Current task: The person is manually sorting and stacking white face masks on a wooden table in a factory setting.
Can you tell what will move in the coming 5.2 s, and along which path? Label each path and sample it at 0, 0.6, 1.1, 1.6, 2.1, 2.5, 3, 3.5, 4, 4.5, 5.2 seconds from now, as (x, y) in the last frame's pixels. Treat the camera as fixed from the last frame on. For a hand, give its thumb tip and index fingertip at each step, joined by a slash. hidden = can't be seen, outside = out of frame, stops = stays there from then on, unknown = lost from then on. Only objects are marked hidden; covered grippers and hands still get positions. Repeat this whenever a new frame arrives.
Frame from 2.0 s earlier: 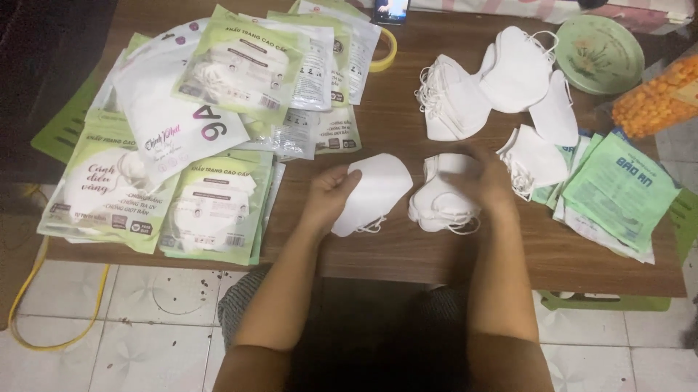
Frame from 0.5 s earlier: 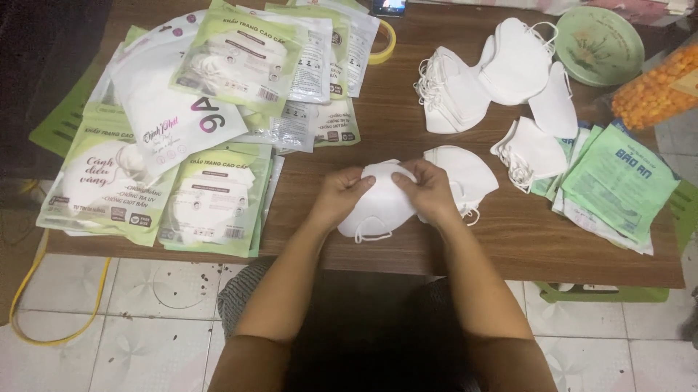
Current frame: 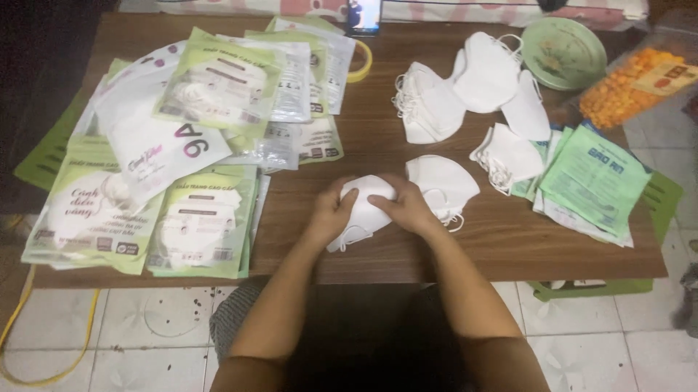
stack of white face masks: (360, 212) (361, 208) (354, 199) (344, 191) (357, 208) (355, 206) (347, 203) (359, 206) (361, 211) (350, 200) (345, 192)
white face mask: (363, 207) (362, 204) (355, 197) (346, 188) hidden hidden hidden hidden hidden hidden hidden
white face mask: (444, 185) (444, 185) (444, 185) (414, 192) (371, 211) (366, 209) (390, 217) (372, 205) (371, 207) (355, 198) hidden
white face mask: hidden hidden hidden hidden (447, 185) (447, 185) (447, 185) (447, 185) (447, 185) (428, 190) (382, 205)
left hand: (355, 191)/(357, 180) (351, 195)/(360, 189) (346, 190)/(350, 183) (342, 182)/(343, 178) (350, 193)/(355, 196) (350, 189)/(350, 193) (345, 184)/(345, 188) (345, 184)/(348, 183) (354, 198)/(363, 193) (346, 189)/(346, 184) (361, 190)/(351, 183)
right hand: (369, 198)/(376, 179) (410, 175)/(417, 161) (430, 188)/(450, 161) (428, 174)/(433, 167) (381, 190)/(384, 179) (377, 187)/(383, 177) (407, 187)/(408, 179) (369, 191)/(381, 167) (391, 183)/(392, 171) (424, 192)/(446, 161) (400, 186)/(402, 177)

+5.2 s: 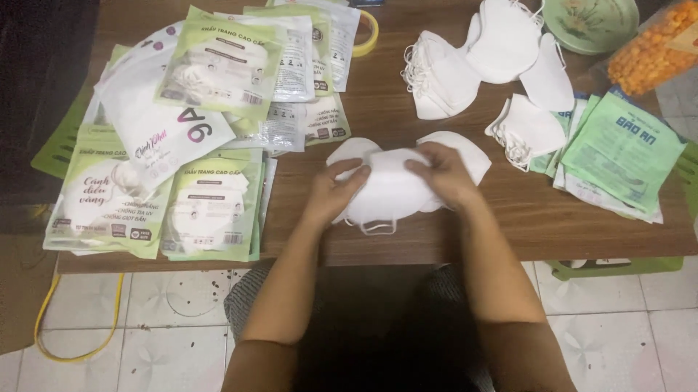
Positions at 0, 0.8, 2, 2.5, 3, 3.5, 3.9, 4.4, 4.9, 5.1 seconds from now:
stack of white face masks: (353, 174) (358, 178) (351, 172) (352, 177) (365, 184) (357, 183) (354, 181) (367, 187) (370, 195) (375, 195)
white face mask: (390, 186) (363, 177) (355, 170) (355, 175) hidden hidden hidden hidden hidden hidden
white face mask: (458, 160) (458, 160) (442, 163) (415, 178) (379, 187) (383, 178) (406, 181) (382, 187) (376, 197) (382, 197)
left hand: (370, 172)/(360, 165) (350, 165)/(342, 166) (343, 156)/(336, 160) (342, 159)/(334, 163) (353, 163)/(362, 171) (351, 161)/(357, 167) (344, 160)/(348, 166) (353, 166)/(355, 168) (372, 175)/(366, 171) (367, 178)/(370, 171)
right hand: (411, 165)/(413, 157) (429, 174)/(452, 138) (455, 144)/(461, 136) (437, 149)/(437, 140) (399, 159)/(399, 152) (419, 145)/(423, 139) (423, 154)/(425, 146) (388, 159)/(411, 129) (382, 173)/(392, 145) (387, 170)/(397, 145)

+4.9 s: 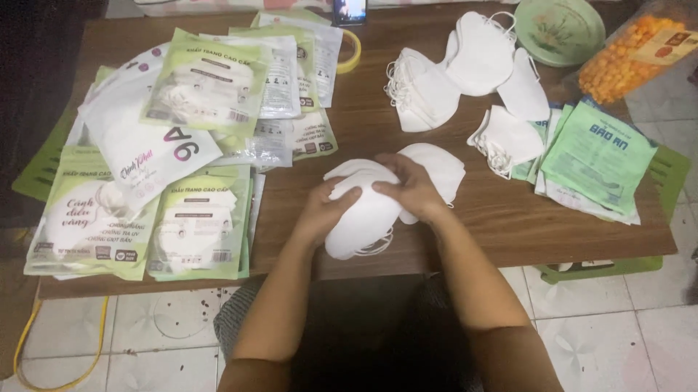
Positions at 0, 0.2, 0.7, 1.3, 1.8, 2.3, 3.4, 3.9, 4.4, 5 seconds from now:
stack of white face masks: (360, 207) (365, 207) (357, 199) (362, 205) (353, 194) (344, 191) (351, 200) (361, 203) (363, 207) (358, 199)
white face mask: (363, 210) (368, 210) (360, 201) (364, 206) (354, 194) (346, 191) hidden hidden hidden hidden
white face mask: (435, 171) (435, 171) (435, 171) (435, 171) (430, 182) (412, 186) (372, 201) (372, 202) (371, 205) (360, 195)
white face mask: hidden hidden hidden hidden hidden hidden (446, 172) (446, 172) (431, 176) (435, 160)
left hand: (361, 188)/(355, 183) (357, 190)/(359, 183) (342, 176)/(342, 177) (350, 189)/(330, 158) (348, 187)/(351, 178) (337, 173)/(336, 173) (339, 176)/(348, 185) (345, 183)/(349, 187) (343, 187)/(346, 187) (333, 174)/(335, 176)
right hand: (370, 186)/(379, 158) (376, 182)/(384, 158) (413, 183)/(439, 143) (418, 182)/(442, 143) (444, 155)/(449, 149) (439, 151)/(443, 143) (394, 169)/(394, 162) (388, 176)/(389, 168) (428, 179)/(449, 146) (455, 148)/(460, 143)

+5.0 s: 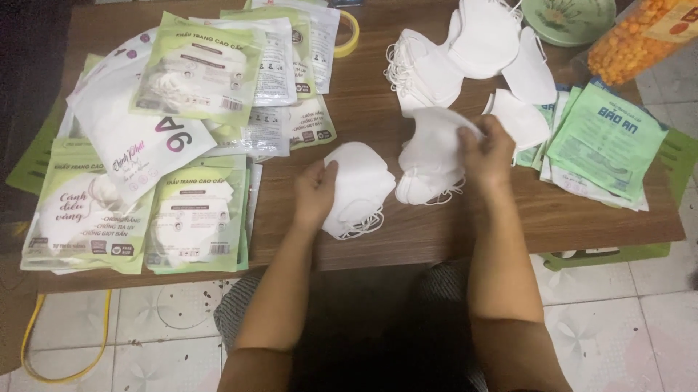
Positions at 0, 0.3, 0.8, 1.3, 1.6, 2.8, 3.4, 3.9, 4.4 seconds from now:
white face mask: (436, 147) (392, 175) (363, 185) (363, 180) (358, 175) hidden hidden hidden hidden
white face mask: hidden hidden (444, 164) (444, 164) (444, 164) (365, 186) (347, 173) (338, 172) hidden
white face mask: hidden hidden hidden hidden hidden (444, 161) (430, 165) (434, 157) (372, 177)
left hand: (332, 164)/(335, 166) (334, 164)/(339, 166) (339, 164)/(344, 166) (336, 171)/(318, 134) (336, 171)/(342, 159) (346, 168)/(345, 169) (316, 159)/(321, 159) (315, 158)/(318, 159) (335, 164)/(337, 168)
right hand: (457, 134)/(462, 129) (413, 156)/(416, 145) (377, 157)/(395, 132) (411, 148)/(420, 136) (432, 161)/(459, 123) (382, 166)/(386, 156) (440, 161)/(457, 138) (446, 145)/(455, 133) (385, 165)/(393, 153)

